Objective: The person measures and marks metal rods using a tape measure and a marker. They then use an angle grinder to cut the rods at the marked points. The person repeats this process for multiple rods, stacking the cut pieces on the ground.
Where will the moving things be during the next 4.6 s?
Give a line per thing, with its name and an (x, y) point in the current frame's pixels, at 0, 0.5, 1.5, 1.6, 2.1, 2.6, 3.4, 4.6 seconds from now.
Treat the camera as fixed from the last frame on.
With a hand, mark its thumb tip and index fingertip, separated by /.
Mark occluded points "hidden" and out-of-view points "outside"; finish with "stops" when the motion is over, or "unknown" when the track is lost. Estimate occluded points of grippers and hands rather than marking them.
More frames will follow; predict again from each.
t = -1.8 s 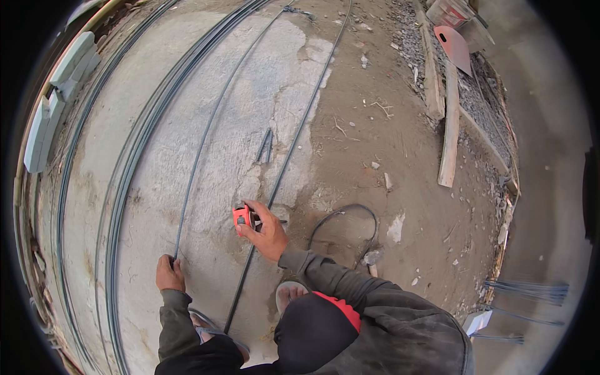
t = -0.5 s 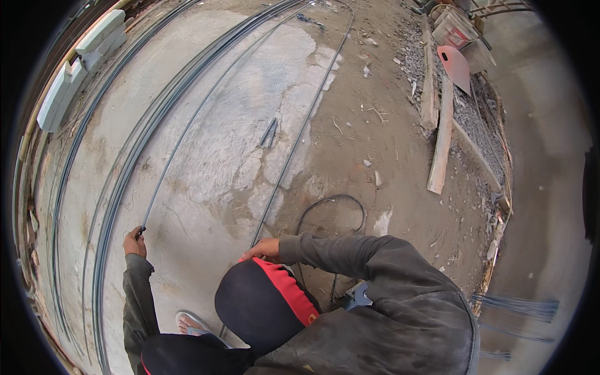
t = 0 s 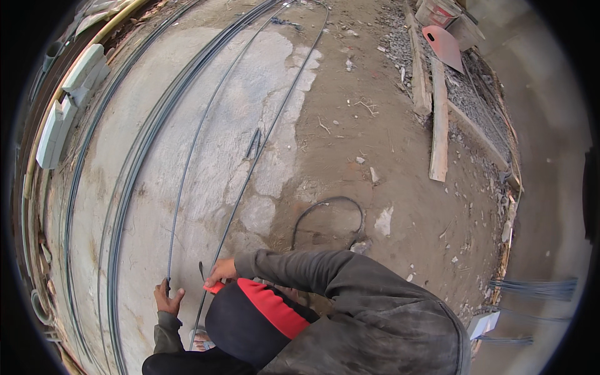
red tape measure: (214, 286) (193, 264) (212, 246) (207, 245) (207, 262) (198, 258) (126, 336) (182, 300)
long steel rod: (190, 155) (202, 141) (208, 144) (206, 149) (194, 164) (163, 160) stops
long steel rod: (243, 190) (243, 190) (243, 190) (243, 190) (243, 190) (243, 190) (251, 182) (195, 321)
left hand: (183, 292)/(166, 281) (197, 302)/(173, 275) (191, 312)/(186, 300) (191, 313)/(186, 301) (191, 324)/(171, 310) (201, 318)/(188, 310) (198, 312)/(190, 311) (174, 363)/(178, 362)
right hand: (209, 288)/(210, 284) (187, 265)/(187, 261) (210, 254)/(205, 240) (205, 254)/(207, 242) (203, 269)/(193, 247) (187, 262)/(184, 231) (122, 345)/(111, 322) (187, 292)/(185, 286)

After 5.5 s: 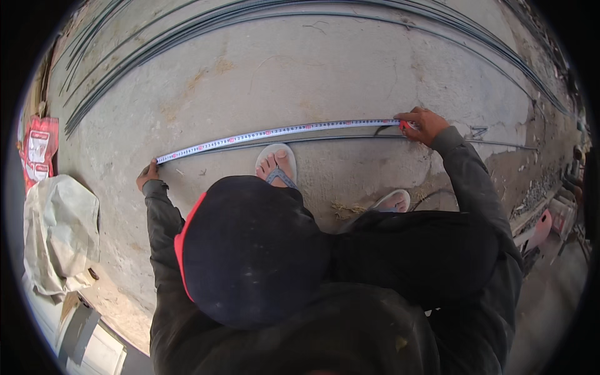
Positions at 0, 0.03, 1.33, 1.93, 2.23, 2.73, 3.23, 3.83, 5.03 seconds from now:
red tape measure: (406, 124) (414, 126) (400, 138) (390, 138) (390, 143) (388, 139) (397, 142) (405, 140) (393, 137)
long steel rod: (337, 138) (337, 138) (329, 141) (334, 139) (335, 138) (340, 138) (368, 141) (380, 140) (426, 142)
left hand: (156, 157)/(154, 163) (154, 157)/(153, 164) (250, 136)/(248, 131) (240, 140)/(239, 137) (239, 138)/(239, 135) (233, 137)/(233, 134) (316, 133)/(314, 127) (334, 130)/(331, 126) (360, 132)/(357, 126)
right hand: (409, 131)/(400, 118) (416, 134)/(407, 121) (400, 134)/(393, 125) (388, 136)/(383, 126) (386, 140)/(382, 131) (385, 140)/(379, 130) (396, 144)/(388, 133) (399, 143)/(397, 128) (390, 150)/(398, 133)

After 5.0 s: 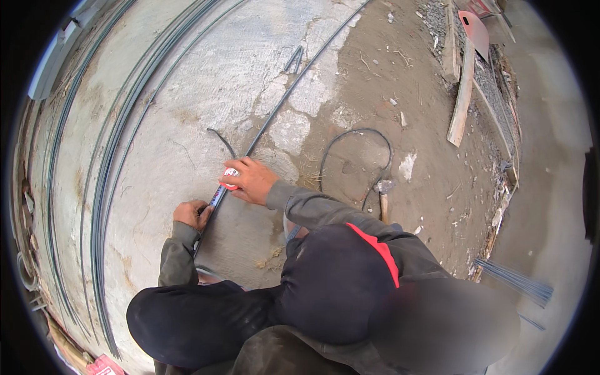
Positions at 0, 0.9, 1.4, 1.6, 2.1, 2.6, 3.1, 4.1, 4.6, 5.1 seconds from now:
small marking stone: hidden (337, 69) (292, 154) (233, 224) (210, 226) hidden hidden hidden hidden hidden
left hand: (211, 207)/(208, 205) (215, 203)/(212, 200) (220, 197)/(217, 194) (220, 195)/(217, 192) (219, 196)/(217, 192) (219, 196)/(217, 190) (221, 196)/(218, 189) (221, 195)/(218, 188) (221, 195)/(218, 190) (217, 194)/(214, 191)
right hand: (235, 194)/(222, 179) (338, 70)/(339, 67) (281, 150)/(282, 145) (236, 225)/(234, 220) (212, 225)/(212, 221) (212, 224)/(207, 217) (215, 228)/(212, 224) (216, 224)/(214, 222) (221, 225)/(218, 224) (233, 183)/(216, 164)

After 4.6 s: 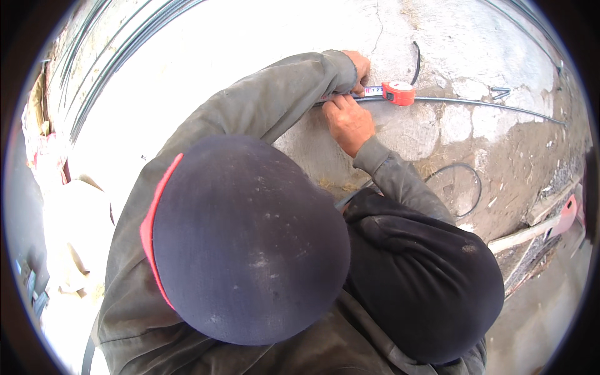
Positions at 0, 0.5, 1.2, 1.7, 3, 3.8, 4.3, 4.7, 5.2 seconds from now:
red tape measure: (398, 93) (393, 93) (315, 144) (336, 134) (470, 225) stops
blue-grey angle grinder: hidden hidden hidden (465, 292) (465, 292) (420, 273) outside outside outside
left hand: (360, 94)/(359, 87) (357, 90)/(355, 84) (282, 142)/(280, 139) (302, 125)/(298, 119) (304, 38)/(297, 31) (470, 264)/(472, 249) (441, 297)/(435, 273) (448, 285)/(429, 274) (440, 295)/(440, 267)
right hand: (331, 116)/(330, 111) (389, 103)/(398, 75) (316, 168)/(319, 145) (331, 154)/(333, 137) (460, 214)/(470, 222) (372, 243)/(375, 257) (472, 289)/(467, 278) (478, 305)/(482, 266) (466, 300)/(473, 269)

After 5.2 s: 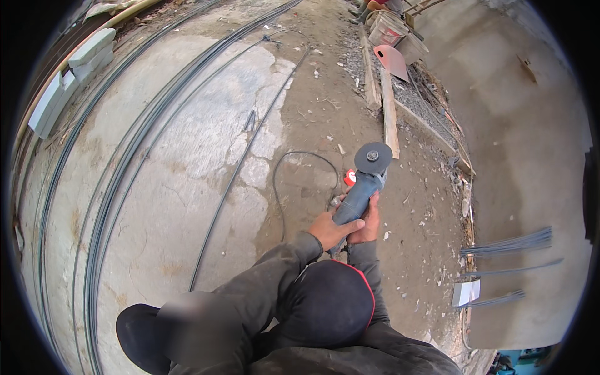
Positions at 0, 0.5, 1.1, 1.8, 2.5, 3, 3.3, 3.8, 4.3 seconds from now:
blue-grey angle grinder: (360, 192) (360, 187) (367, 182) (250, 73) (270, 73) (279, 72) (294, 88) (274, 88) (278, 94)
left hand: (361, 223)/(347, 218) (354, 222)/(342, 222) (351, 215)/(338, 221) (261, 124)/(296, 112) (270, 118)/(306, 110) (276, 112)/(310, 109) (278, 117)/(315, 113) (261, 117)/(299, 111) (265, 118)/(298, 113)
right hand: (381, 195)/(357, 186) (374, 196)/(350, 190) (363, 188)/(345, 190) (255, 116)/(286, 96) (280, 63)/(292, 86) (294, 52)/(295, 79) (291, 58)/(290, 86) (272, 60)/(274, 86) (279, 66)/(277, 85)

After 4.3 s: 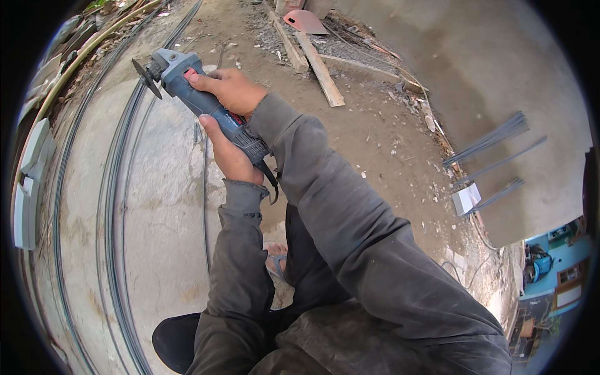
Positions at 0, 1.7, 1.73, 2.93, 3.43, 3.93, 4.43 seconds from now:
red tape measure: (305, 140) (305, 140) (305, 140) (305, 140) (305, 140) (303, 134) (447, 277)
blue-grey angle grinder: (202, 98) (240, 97) (248, 98) (217, 139) (228, 184) (226, 176) (262, 81)
left hand: (197, 121)/(223, 105) (222, 111)/(253, 120) (228, 111)/(257, 122) (240, 159)/(237, 168) (238, 214)/(224, 221) (230, 207)/(209, 214) (433, 293)/(408, 299)
right hand: (190, 77)/(198, 92) (222, 67)/(223, 81) (222, 74)/(224, 89) (222, 154)/(237, 141) (305, 156)/(314, 145) (299, 139)/(307, 133) (469, 284)/(422, 258)

